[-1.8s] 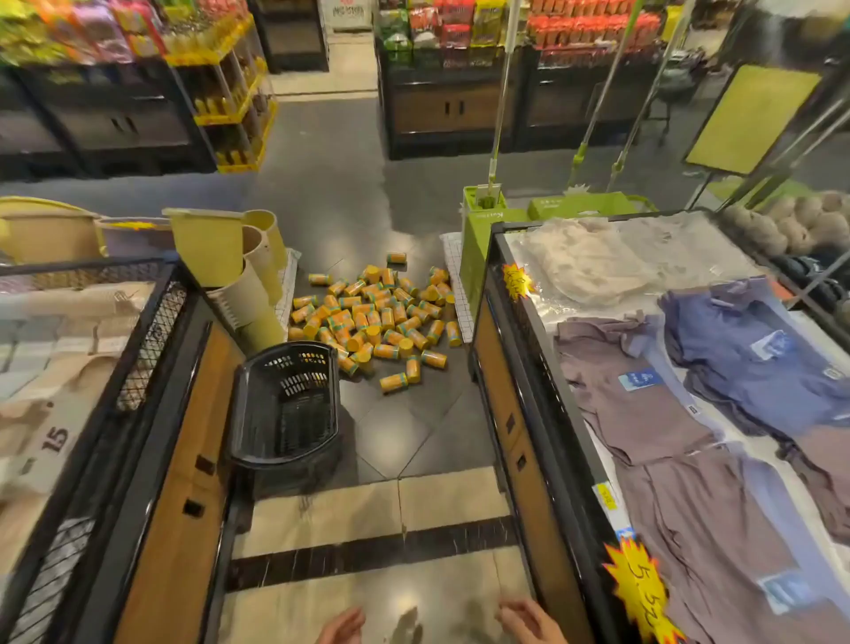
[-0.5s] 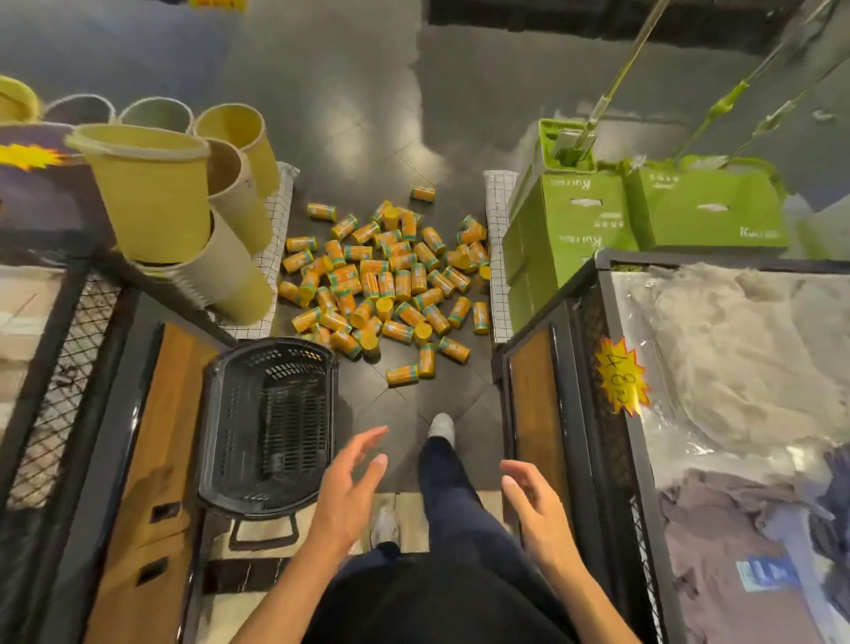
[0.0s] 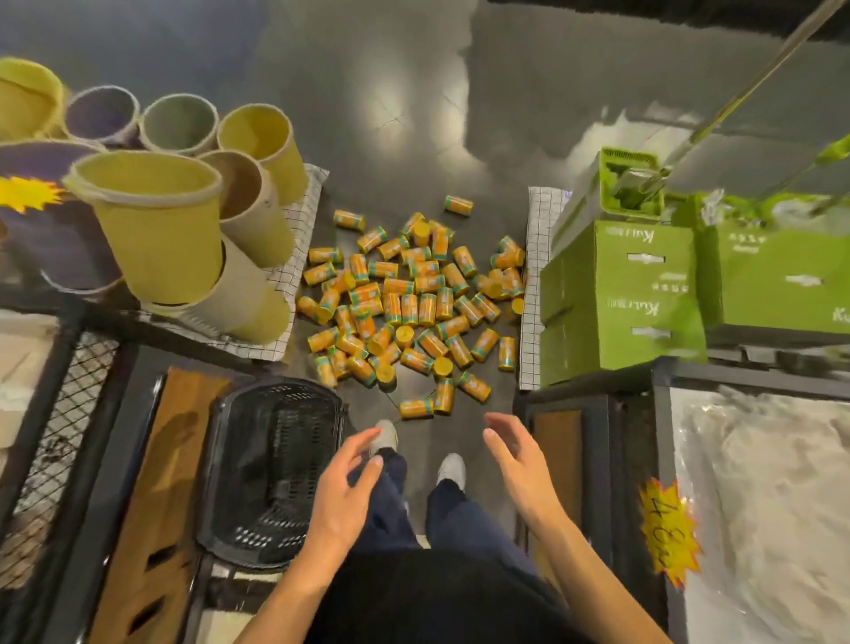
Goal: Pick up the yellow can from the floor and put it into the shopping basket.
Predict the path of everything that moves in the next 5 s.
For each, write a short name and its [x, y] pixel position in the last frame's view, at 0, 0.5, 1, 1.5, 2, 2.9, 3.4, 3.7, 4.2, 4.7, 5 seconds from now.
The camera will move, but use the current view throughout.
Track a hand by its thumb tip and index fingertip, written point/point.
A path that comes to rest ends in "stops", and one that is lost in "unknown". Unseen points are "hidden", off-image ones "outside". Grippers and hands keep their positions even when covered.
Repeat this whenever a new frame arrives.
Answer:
yellow can with teal band: [416, 408] [416, 408] [416, 408] [419, 407] [418, 356] [272, 434] [292, 422] [292, 419] [295, 412] stops
yellow can with teal band: [444, 394] [444, 394] [444, 394] [443, 394] [447, 380] [312, 433] [319, 422] [322, 419] [328, 415] [321, 411] [321, 411]
left hand: [380, 462]/[385, 434] [383, 378]/[385, 357] [408, 394]/[405, 382] [422, 420]/[418, 398] [429, 357]/[412, 352] [269, 424]/[274, 438] [288, 416]/[296, 428] [288, 414]/[288, 426] [291, 408]/[293, 415] [275, 381]/[274, 375] [355, 339]/[354, 334]
right hand: [484, 433]/[482, 420] [451, 364]/[459, 355] [446, 384]/[456, 380] [433, 393]/[452, 393] [439, 383]/[443, 375] [309, 443]/[305, 421] [313, 426]/[317, 415] unknown

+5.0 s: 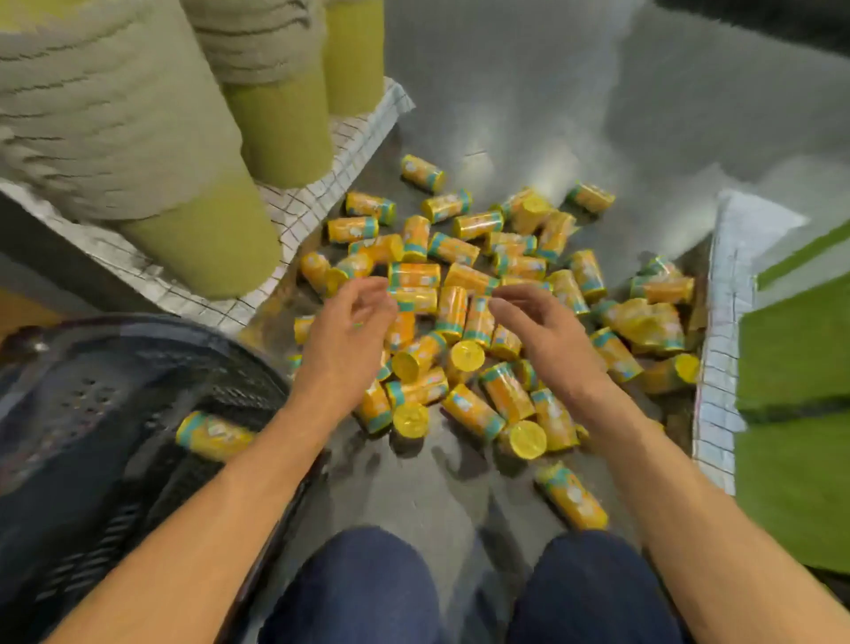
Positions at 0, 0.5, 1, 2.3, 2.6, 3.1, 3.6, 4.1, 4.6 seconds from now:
yellow can with teal band: [526, 441] [526, 441] [536, 430] [165, 494] [193, 499] [194, 488] [205, 471] [187, 480] [187, 480]
yellow can with teal band: [572, 497] [572, 497] [574, 495] [235, 507] [249, 511] [254, 509] [258, 510] [244, 508] [244, 508]
left hand: [390, 298]/[392, 282] [546, 430]/[535, 395] [548, 457]/[530, 409] [152, 463]/[150, 484] [185, 463]/[184, 491] [173, 450]/[184, 490] [188, 439]/[196, 470] [127, 368]/[142, 364] [398, 274]/[392, 265]
right hand: [490, 304]/[489, 300] [582, 471]/[603, 458] [562, 510]/[586, 485] [205, 546]/[236, 483] [232, 522]/[249, 493] [240, 511]/[257, 497] [241, 513]/[259, 480] [146, 362]/[162, 360] [464, 285]/[468, 281]

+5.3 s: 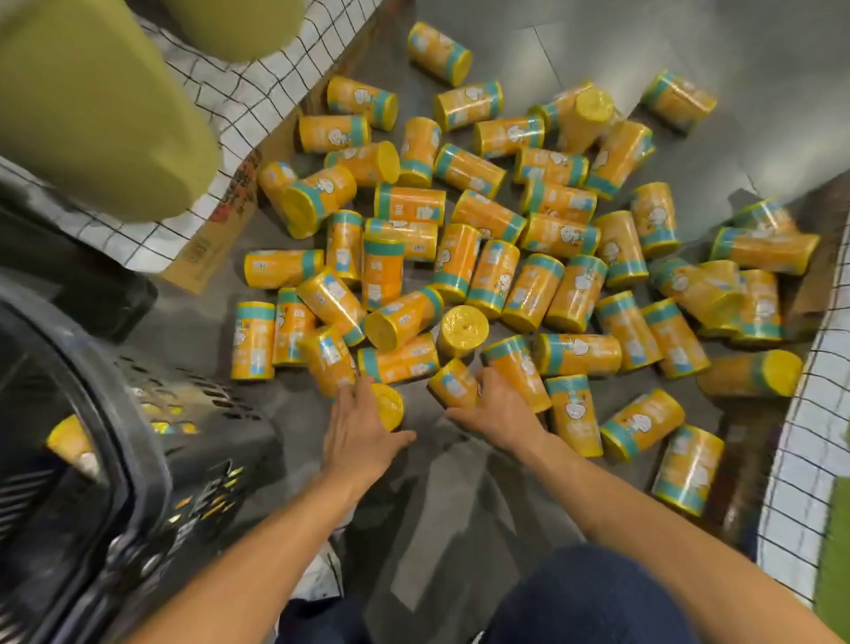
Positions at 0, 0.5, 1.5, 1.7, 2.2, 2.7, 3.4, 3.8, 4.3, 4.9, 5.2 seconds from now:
yellow can with teal band: [382, 408] [447, 318] outside outside [30, 525] [26, 507] stops
yellow can with teal band: [462, 392] [498, 349] outside [33, 623] [106, 569] [60, 606] stops
yellow can with teal band: [402, 319] [402, 319] [402, 319] [402, 319] [402, 319] [402, 319] [402, 319] [402, 319] [409, 309] [415, 287] [236, 134]
yellow can with teal band: [517, 373] [517, 373] [517, 373] [517, 373] [517, 373] [517, 373] [517, 373] [517, 373] [514, 369] [519, 325] [371, 228]
left hand: [416, 432]/[372, 382] [488, 320]/[432, 284] outside outside outside/[61, 507] outside [43, 171]/[53, 145] [475, 247]/[465, 237] [432, 328]/[409, 291] [441, 280]/[380, 248] [233, 86]/[208, 108]
right hand: [445, 412]/[477, 380] [467, 378]/[490, 348] outside/[2, 566] [16, 630]/[62, 589] [79, 597]/[112, 551] [35, 533]/[46, 531] [150, 155]/[215, 168] [575, 293]/[592, 290] [487, 372]/[530, 347] [488, 328]/[528, 307] [336, 240]/[373, 193]

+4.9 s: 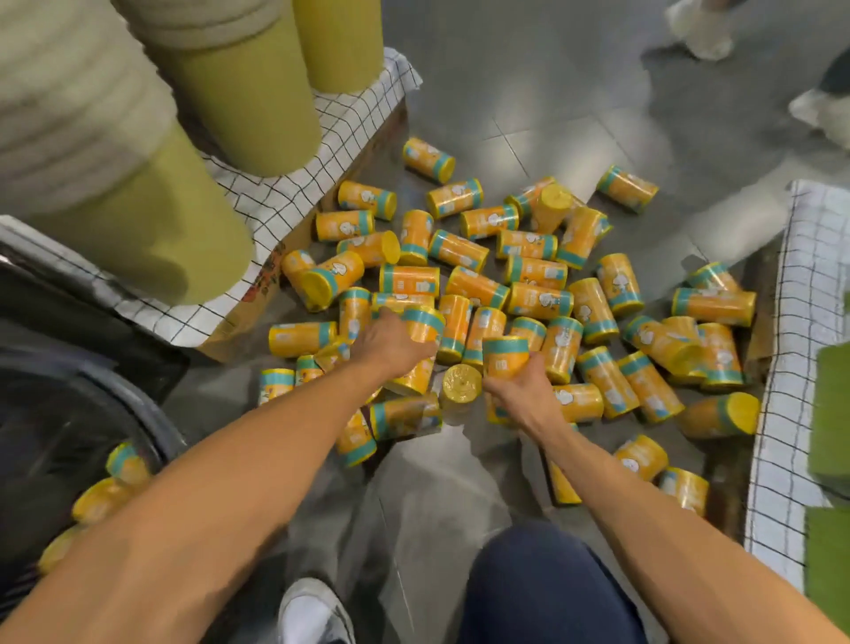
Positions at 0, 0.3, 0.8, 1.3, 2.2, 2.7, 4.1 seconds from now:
yellow can with teal band: [416, 349] [267, 241] outside outside outside outside outside
yellow can with teal band: [506, 377] [378, 308] outside outside outside outside outside
left hand: [438, 343]/[386, 318] [291, 221]/[270, 232] outside outside [55, 608]/[39, 642] [29, 631]/outside [499, 330]/[478, 322]
right hand: [480, 381]/[513, 362] [357, 317]/[384, 283] outside outside outside [16, 627]/[65, 591] [562, 358]/[576, 357]

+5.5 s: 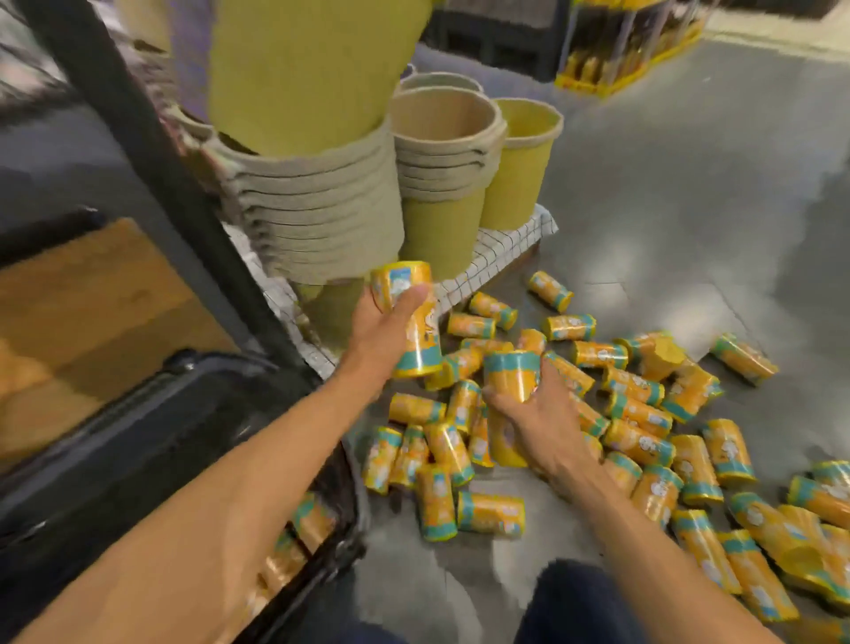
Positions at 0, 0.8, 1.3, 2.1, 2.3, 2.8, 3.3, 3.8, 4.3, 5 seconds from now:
yellow can with teal band: [408, 319] [39, 621] [104, 624] [130, 611] [154, 592] [158, 583] stops
yellow can with teal band: [513, 406] [128, 613] outside outside outside outside stops
yellow can with teal band: [437, 502] [437, 502] [437, 502] [437, 502] [437, 502] [437, 502] [437, 502] [437, 502] [435, 497] [560, 383]
yellow can with teal band: [490, 514] [490, 514] [490, 514] [490, 514] [490, 514] [490, 514] [490, 514] [490, 514] [481, 506] [598, 389]
left hand: [426, 290]/[410, 289] [56, 568]/[20, 613] [122, 586]/[67, 625] [151, 581]/[147, 614] [168, 560]/[171, 592] [156, 483]/[162, 512] [386, 355]/[387, 348] [466, 481]/[458, 470] [456, 496]/[415, 476] [585, 370]/[529, 347]
right hand: [485, 391]/[512, 371] outside/[132, 589] outside outside/[201, 610] outside/[238, 585] [186, 496]/[230, 502] [437, 351]/[443, 362] [496, 471]/[505, 467] [471, 524]/[478, 493] [574, 380]/[571, 381]

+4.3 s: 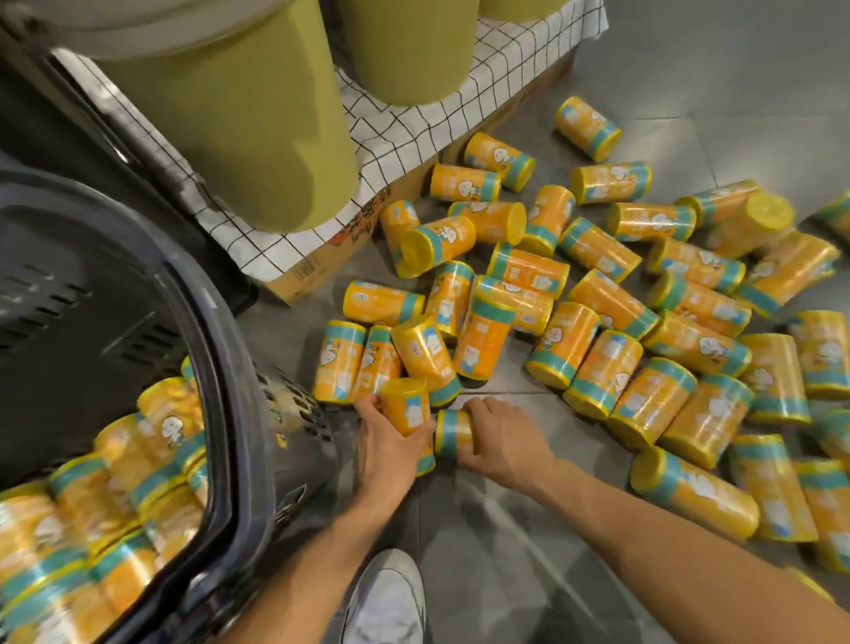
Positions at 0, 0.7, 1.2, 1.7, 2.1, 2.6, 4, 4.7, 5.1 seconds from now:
yellow can with teal band: [408, 424] [713, 232] outside outside [57, 495] [73, 487] stops
yellow can with teal band: [471, 434] [778, 258] outside [37, 630] [101, 599] [108, 561] stops
yellow can with teal band: [339, 361] [339, 361] [339, 361] [339, 361] [339, 361] [339, 361] [339, 361] [345, 352] [405, 321]
yellow can with teal band: [426, 360] [426, 360] [426, 360] [426, 360] [426, 360] [426, 360] [426, 360] [422, 351] [493, 320]
left hand: [435, 425]/[379, 397] [822, 180]/[605, 127] outside outside [62, 468]/[3, 498] outside [389, 366]/[365, 348] [364, 340]/[324, 342] [419, 282]/[389, 302]
right hand: [457, 458]/[469, 415] [692, 242]/[680, 245] outside outside/[75, 589] [102, 569]/[139, 556] [25, 517]/[103, 497] [424, 337]/[452, 318] [403, 355]/[432, 334] [475, 303]/[496, 283]

